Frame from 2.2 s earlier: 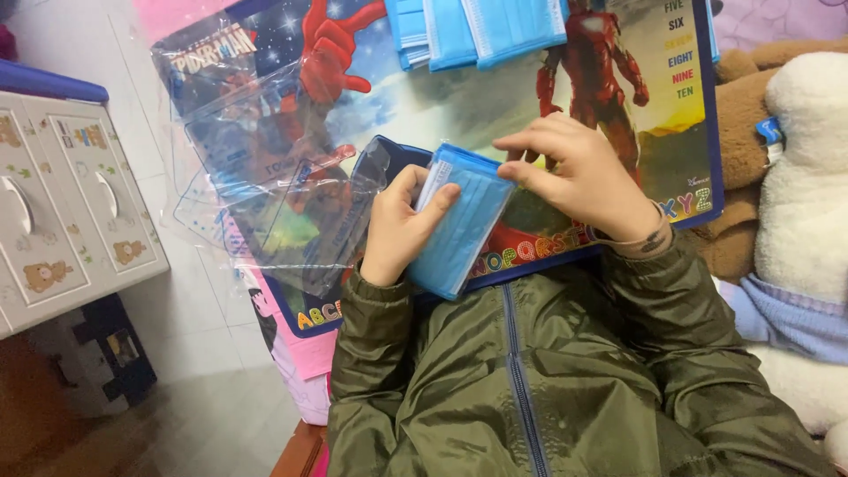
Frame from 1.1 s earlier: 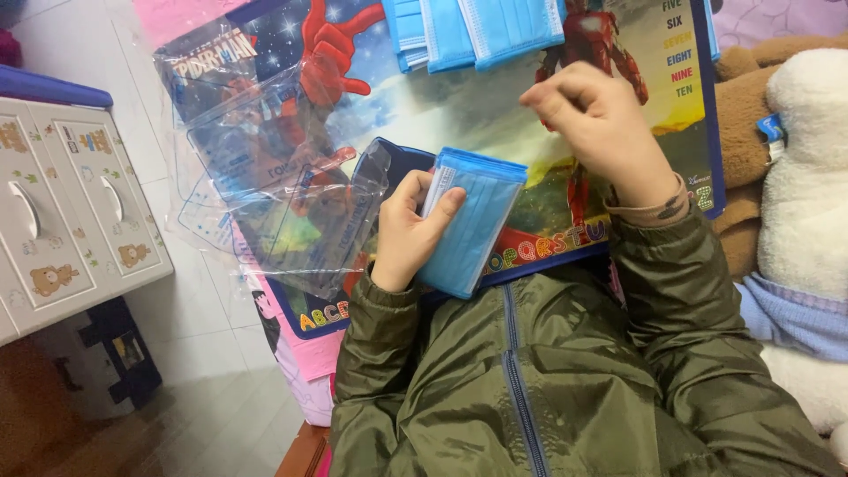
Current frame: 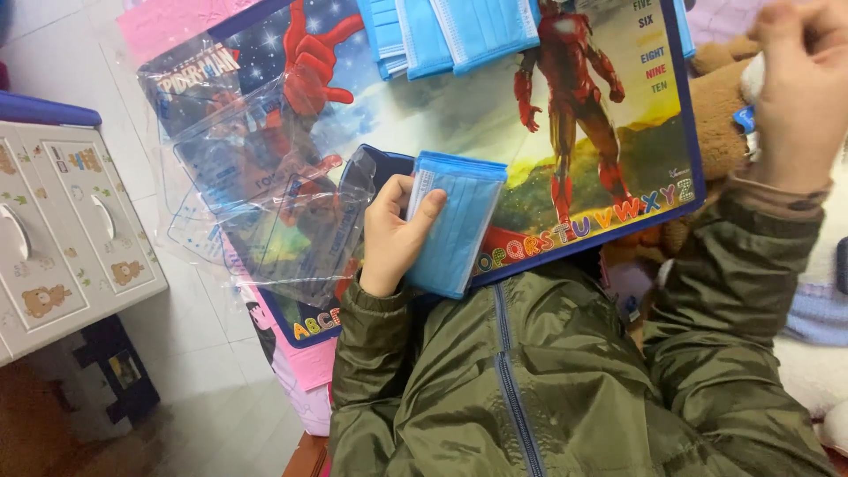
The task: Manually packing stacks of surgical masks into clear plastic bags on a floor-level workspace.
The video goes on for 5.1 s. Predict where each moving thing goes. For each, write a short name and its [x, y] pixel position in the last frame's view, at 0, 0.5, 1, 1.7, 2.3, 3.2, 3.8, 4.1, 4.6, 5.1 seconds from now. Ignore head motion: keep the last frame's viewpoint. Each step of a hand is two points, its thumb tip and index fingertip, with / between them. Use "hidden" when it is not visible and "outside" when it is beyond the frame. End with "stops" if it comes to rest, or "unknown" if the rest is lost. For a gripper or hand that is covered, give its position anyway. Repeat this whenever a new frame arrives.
clear bag packed with blue masks: [453, 223] [447, 204] [462, 224] [468, 221] [472, 228] [470, 247] [468, 249] [471, 247] stops
left hand: [440, 198]/[427, 201] [423, 184]/[420, 175] [415, 173]/[420, 158] [429, 177]/[436, 159] [430, 174]/[437, 161] [430, 213]/[445, 211] [433, 218]/[411, 236] [445, 219]/[417, 229] [439, 223]/[429, 188] [420, 220]/[431, 207]
right hand: [777, 10]/[767, 21] [573, 111]/[564, 62] [477, 129]/[475, 101] [495, 109]/[484, 135] [474, 151]/[472, 152] [485, 188]/[479, 184] [494, 193]/[495, 204] [511, 181]/[506, 194] [474, 217]/[487, 179] [506, 194]/[506, 187]

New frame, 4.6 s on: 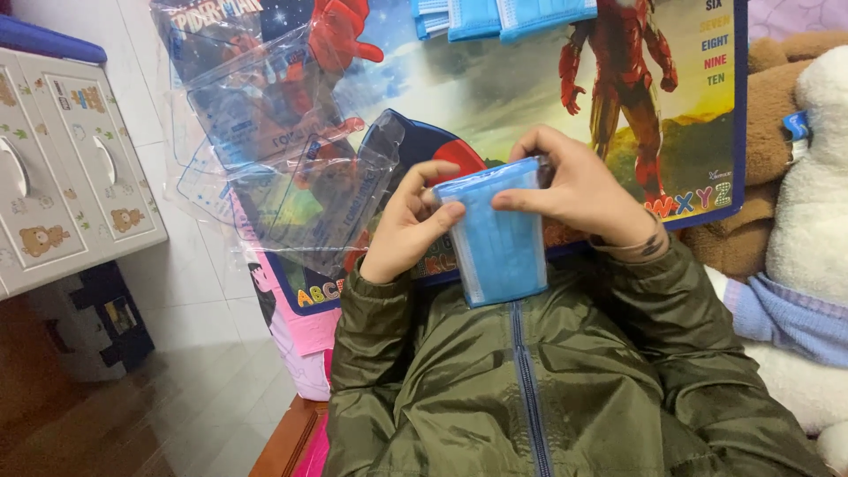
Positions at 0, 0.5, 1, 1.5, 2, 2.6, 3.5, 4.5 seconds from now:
clear bag packed with blue masks: [498, 235] [497, 235] [494, 207] [504, 183] [675, 84] [700, 94] stops
stack of loose blue masks: [533, 16] [533, 16] [533, 16] [533, 16] [533, 16] [533, 16] [457, 69] [437, 136]
left hand: [460, 205]/[453, 167] [438, 200]/[450, 188] [439, 212]/[449, 184] [458, 196]/[454, 183] [448, 194]/[446, 172] [447, 189]/[445, 167] [454, 174]/[443, 142] [380, 133]/[380, 76]
right hand: [497, 203]/[514, 163] [534, 180]/[534, 173] [542, 180]/[537, 173] [583, 171]/[558, 132] [736, 107]/[753, 69] [778, 91]/[816, 59] [515, 130]/[505, 116] [527, 149]/[496, 85]

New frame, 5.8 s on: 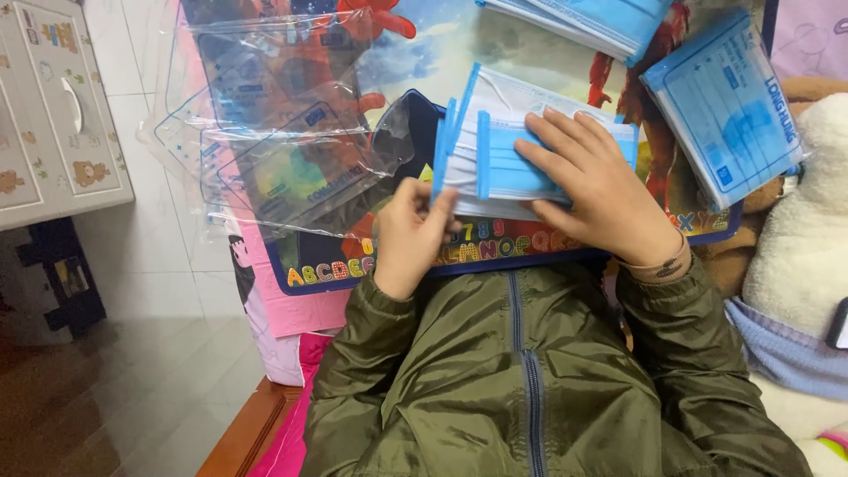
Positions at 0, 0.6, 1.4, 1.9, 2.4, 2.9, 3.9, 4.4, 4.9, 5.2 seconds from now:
stack of loose blue masks: [537, 152] [550, 149] [556, 149] [566, 148] [564, 154] [562, 152] [550, 155] [543, 154] [555, 164] [559, 165]
left hand: [450, 192]/[441, 197] [496, 219]/[487, 161] [504, 199]/[480, 150] [498, 191]/[503, 177] [515, 194]/[507, 149] [493, 190]/[502, 173] [497, 172]/[480, 124] [492, 170]/[475, 125] [499, 191]/[506, 161] [500, 198]/[488, 136]
right hand: [531, 198]/[512, 144] [534, 199]/[537, 147] [644, 118]/[659, 108] [586, 149]/[570, 131] [604, 130]/[599, 135] [631, 137]/[641, 151] [530, 133]/[551, 105] [546, 107]/[550, 104] [590, 167]/[575, 152] [584, 152]/[583, 144]

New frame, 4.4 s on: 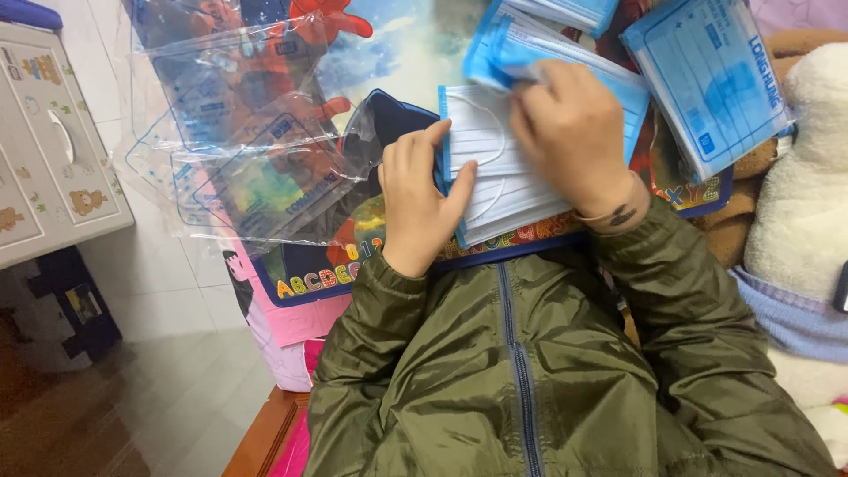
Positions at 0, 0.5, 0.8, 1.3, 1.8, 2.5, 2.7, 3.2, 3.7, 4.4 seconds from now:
stack of loose blue masks: [517, 146] [529, 156] [531, 157] [540, 156] [545, 159] [557, 157] [544, 151] [544, 150] [545, 150] [570, 148]
left hand: [471, 165]/[447, 122] [476, 188]/[479, 157] [477, 195]/[456, 134] [473, 222]/[478, 170] [487, 222]/[472, 171] [470, 231]/[478, 173] [476, 211]/[479, 182] [500, 183]/[498, 176] [493, 202]/[494, 174] [453, 221]/[478, 197]
right hand: [519, 96]/[522, 92] [568, 154]/[549, 141] [560, 139]/[557, 131] [583, 149]/[609, 146] [506, 215]/[512, 170] [637, 131]/[667, 135] [596, 144]/[563, 148] [512, 201]/[523, 168] [515, 205]/[518, 167] [649, 134]/[678, 141]

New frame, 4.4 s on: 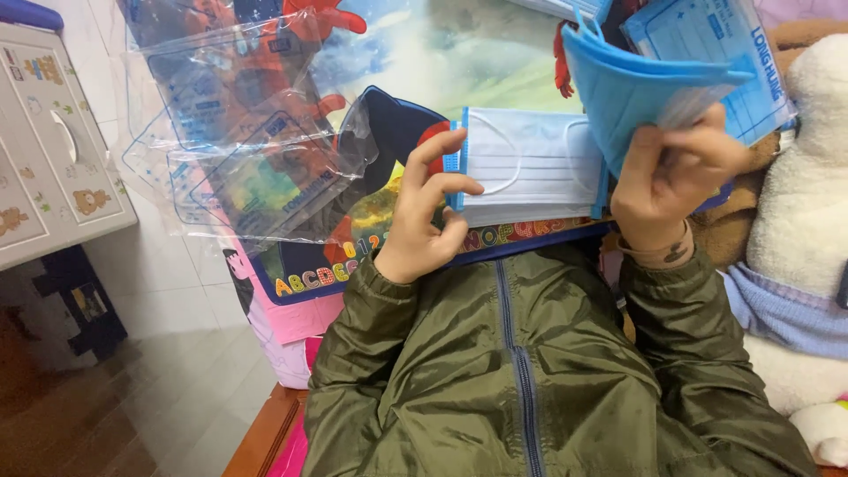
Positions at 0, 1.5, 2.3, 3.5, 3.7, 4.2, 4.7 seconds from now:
stack of loose blue masks: [570, 143] [548, 136] [526, 116] [522, 122] [522, 125] [496, 99] [500, 142]
left hand: [452, 218]/[477, 194] [484, 191]/[454, 126] [435, 125]/[423, 95] [469, 160]/[459, 156] [487, 169]/[404, 90] [438, 142]/[415, 97] [459, 178]/[416, 132]
right hand: [650, 129]/[680, 136] [559, 144]/[550, 137] [537, 143]/[536, 134] [496, 167]/[497, 158] [538, 157]/[524, 135] [587, 44]/outside [535, 152]/[625, 52]

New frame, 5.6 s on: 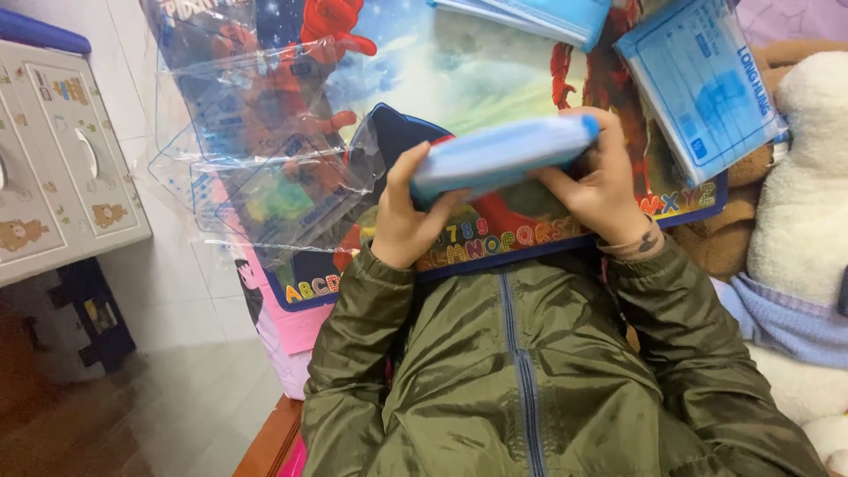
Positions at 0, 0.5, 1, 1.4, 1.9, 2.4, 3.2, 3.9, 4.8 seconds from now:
stack of loose blue masks: [504, 155] [502, 116] [513, 134] [499, 137] [504, 134] [508, 149] [506, 161] stops
left hand: [463, 190]/[423, 148] [462, 173]/[492, 175] [445, 164]/[424, 123] [455, 167]/[402, 110] [462, 177]/[422, 119] [468, 186]/[438, 133] [470, 183]/[443, 163] [470, 187]/[443, 167] [463, 195]/[444, 164]
right hand: [521, 167]/[562, 116] [642, 136]/[596, 30] [669, 118]/[602, 60] [552, 148]/[566, 94] [536, 172]/[562, 85] [536, 179]/[561, 103] [589, 175]/[601, 155] [591, 169]/[592, 158] [622, 151]/[624, 145]

